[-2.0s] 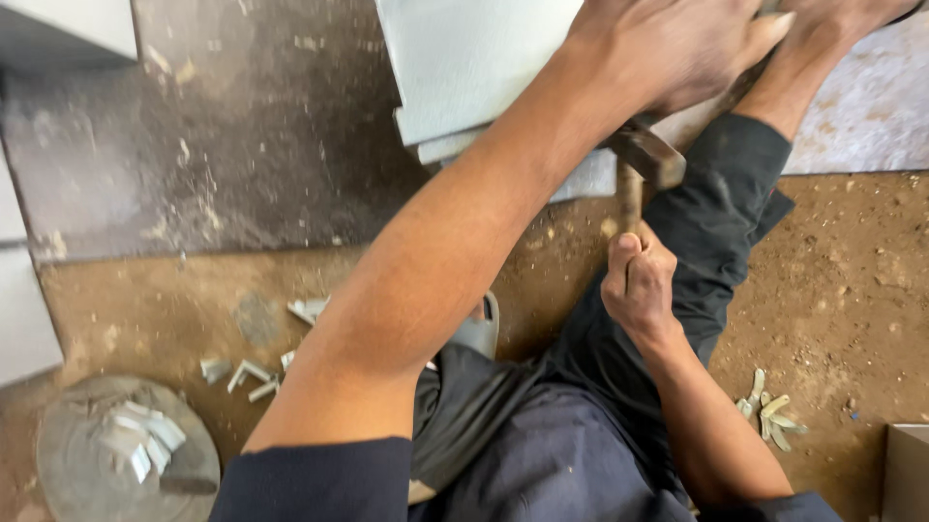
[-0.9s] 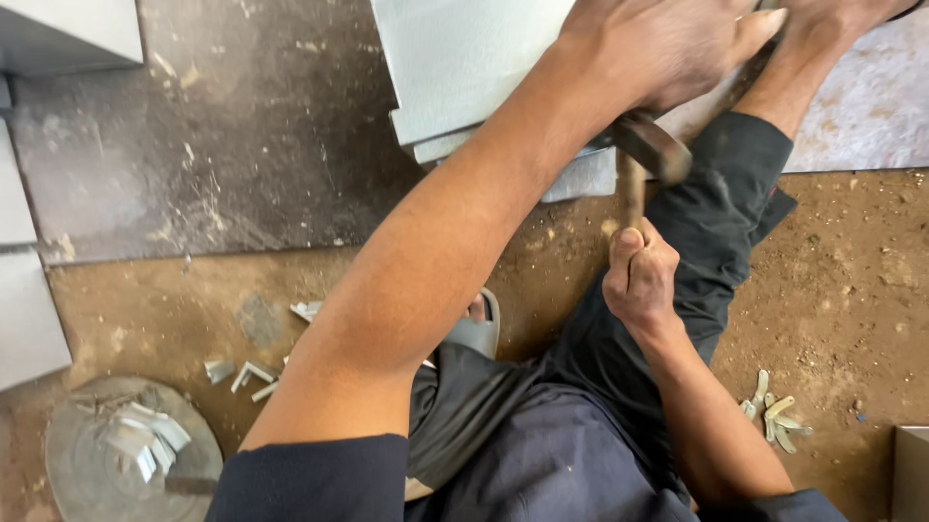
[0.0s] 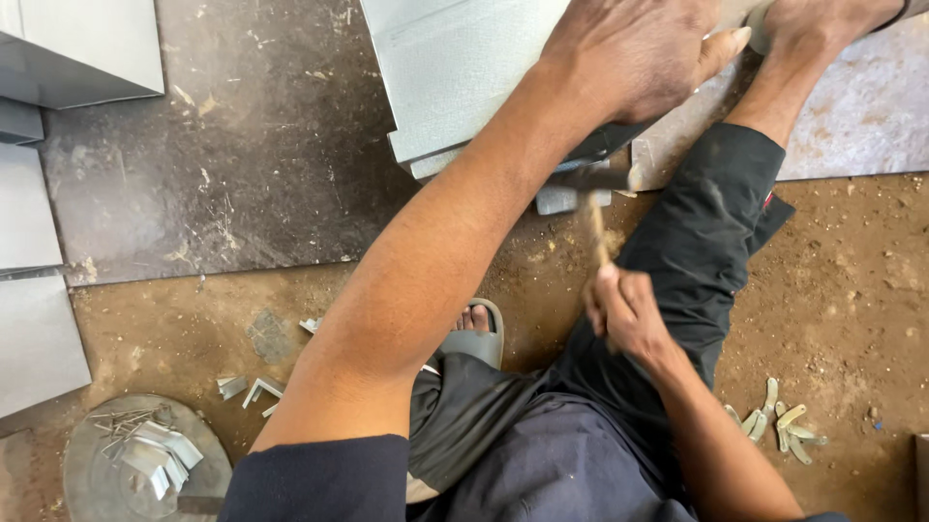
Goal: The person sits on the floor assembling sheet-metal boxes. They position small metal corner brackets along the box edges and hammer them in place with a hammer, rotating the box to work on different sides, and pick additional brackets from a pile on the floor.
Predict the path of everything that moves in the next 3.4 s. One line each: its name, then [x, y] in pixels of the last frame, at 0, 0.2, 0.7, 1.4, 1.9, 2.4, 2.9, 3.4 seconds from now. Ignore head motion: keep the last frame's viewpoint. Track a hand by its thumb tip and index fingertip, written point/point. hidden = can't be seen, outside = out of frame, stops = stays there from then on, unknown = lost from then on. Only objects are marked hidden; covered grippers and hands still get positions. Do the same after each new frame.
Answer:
open sheet-metal box: [479, 70] [486, 39] [503, 9] [478, 35] [506, 35] [698, 61] [701, 57] [689, 71]
wooden-handled hammer: [597, 235] [551, 299] [584, 297] [584, 297] [584, 297] [584, 297] [584, 297] [534, 280]
left hand: [741, 30]/[691, 21] [715, 40]/[684, 20] [720, 35]/outside [455, 198]/[410, 163] [429, 177]/[407, 129] [650, 117]/[754, 10] [654, 114]/outside [664, 98]/[773, 0]
right hand: [603, 267]/[600, 308] [546, 324]/[562, 348] [630, 121]/[633, 120] [638, 123]/[635, 104] [646, 135]/[656, 111] [705, 142]/[690, 139] [594, 232]/[604, 235] [514, 294]/[546, 318]

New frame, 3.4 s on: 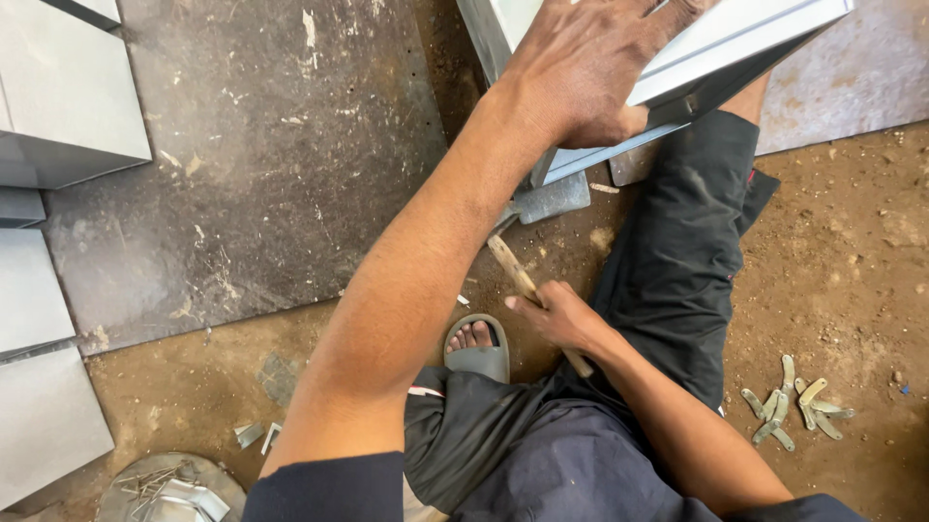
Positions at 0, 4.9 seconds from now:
wooden-handled hammer: [525, 287] [619, 196]
left hand: [621, 93]/outside [693, 25]/[686, 7]
right hand: [511, 303]/[546, 322] [614, 216]/[609, 239]

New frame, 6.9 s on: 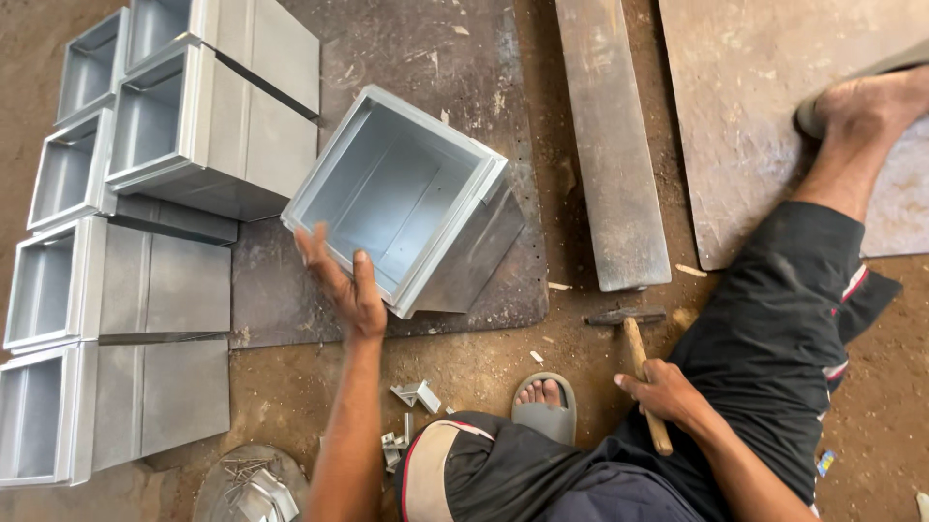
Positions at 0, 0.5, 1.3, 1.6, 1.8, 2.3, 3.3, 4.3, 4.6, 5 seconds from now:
open sheet-metal box: [406, 206] [406, 205] [427, 259] [427, 259] [427, 259] [427, 259] [427, 259] [416, 211] [430, 239] [422, 241]
wooden-handled hammer: [642, 370] [642, 371] [650, 377] [652, 370] [647, 372] [653, 387] stops
L-shaped metal corner bracket: hidden hidden hidden [350, 448] [350, 448] [350, 448] [578, 336] [605, 320] [612, 329] [586, 219]
left hand: [362, 258]/[328, 233] [413, 288]/[372, 268] [369, 296]/[346, 284] [307, 371]/[301, 369] [335, 426]/[325, 423] [362, 443]/[351, 446] [551, 378]/[551, 271] [471, 276]/[448, 228] [490, 304]/[470, 281] [550, 280]/[542, 181]
right hand: [619, 378]/[643, 395] [620, 376]/[649, 393] [631, 393]/[653, 404] [643, 387]/[673, 399] [656, 379]/[676, 363] [715, 366]/[728, 369] [592, 337]/[594, 334] [612, 327]/[605, 325] [617, 333]/[611, 330] [592, 228]/[592, 226]

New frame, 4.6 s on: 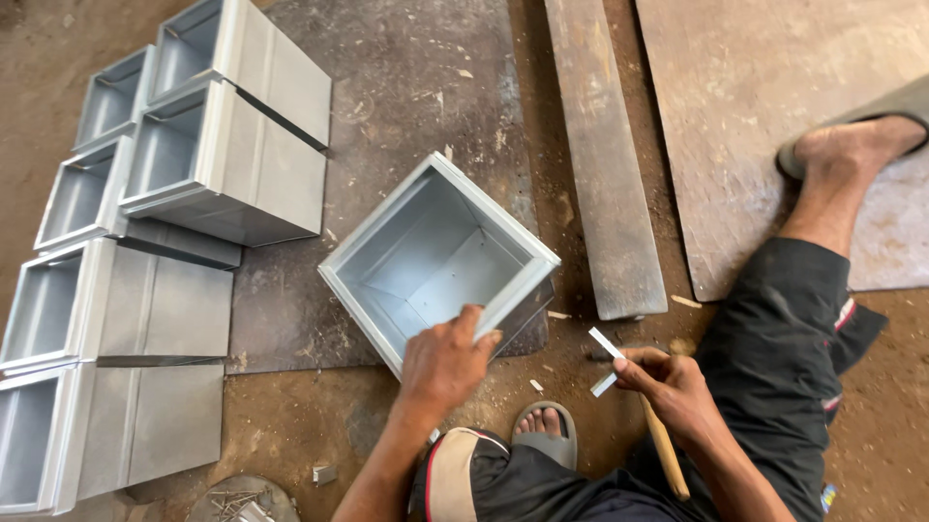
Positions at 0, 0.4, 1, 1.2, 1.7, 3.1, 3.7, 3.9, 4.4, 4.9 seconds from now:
open sheet-metal box: [438, 268] [435, 269] [437, 269] [434, 271] [438, 271] [433, 277] [431, 279] [428, 270] [461, 261] [480, 261]
wooden-handled hammer: [656, 428] [656, 428] [656, 428] [656, 428] [652, 368] [605, 310] [593, 314] [645, 377] [605, 378] [605, 378]
L-shaped metal corner bracket: [610, 361] [583, 252] [569, 284] [575, 285] [565, 281] [560, 273] [560, 265] [576, 259] [607, 244] [574, 220]
left hand: [496, 332]/[476, 309] [555, 308]/[548, 214] [554, 293]/[580, 232] [553, 295]/[579, 227] [549, 296]/[580, 216] [547, 287]/[571, 206] [550, 284]/[572, 209] [552, 282]/[569, 203] [590, 276]/[604, 203] [596, 282]/[613, 237]
right hand: [618, 363]/[612, 360] [593, 259]/[592, 259] [573, 273]/[571, 268] [631, 351]/[648, 336] [654, 386]/[658, 420] [594, 326]/[576, 359] [601, 342]/[599, 375] [643, 395]/[655, 426] [603, 260]/[603, 258] [567, 242]/[591, 242]

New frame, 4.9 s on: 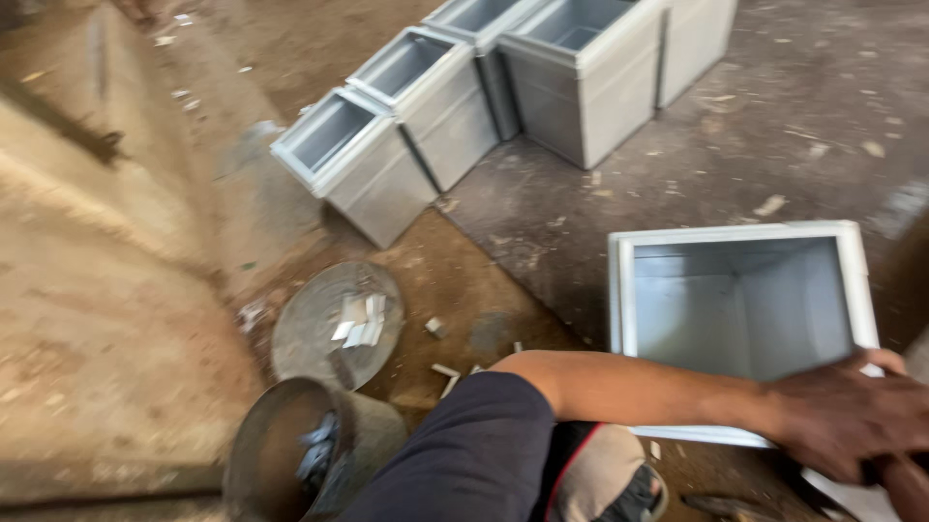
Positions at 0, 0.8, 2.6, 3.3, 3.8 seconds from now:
open sheet-metal box: [743, 331] [760, 390] hidden [889, 370] [878, 369]
wooden-handled hammer: [743, 515] [743, 515] outside outside outside
L-shaped metal corner bracket: [890, 403] [926, 334] hidden hidden hidden
left hand: [864, 470]/outside [859, 326]/outside unknown
right hand: [853, 402]/[879, 427] outside outside outside outside

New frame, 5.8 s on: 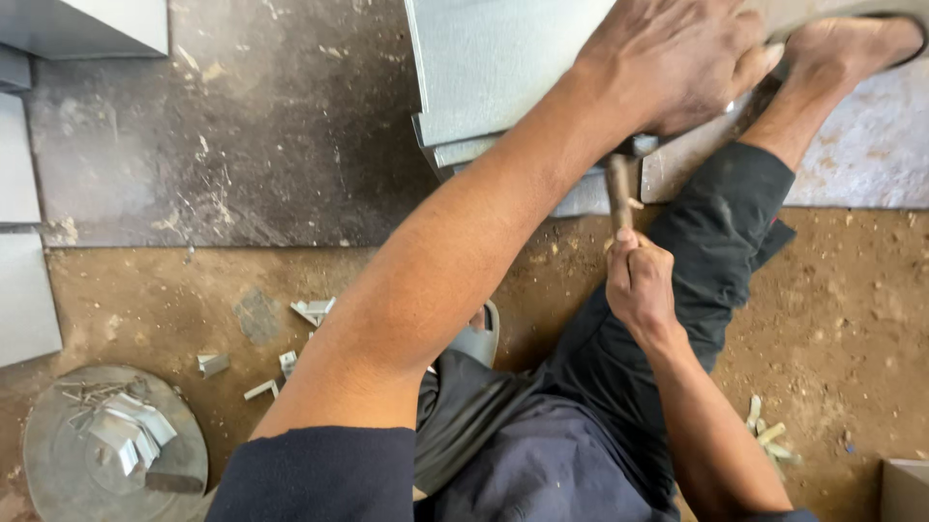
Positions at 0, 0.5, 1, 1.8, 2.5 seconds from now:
open sheet-metal box: [515, 75] [514, 78] [517, 57] [522, 15] [514, 18]
wooden-handled hammer: [621, 200] [613, 206] [623, 221] [558, 318] [558, 318]
right hand: [618, 237]/[615, 266] [617, 242]/[613, 271] [617, 241]/[615, 266] [650, 158]/[670, 145] [666, 140]/[665, 121]

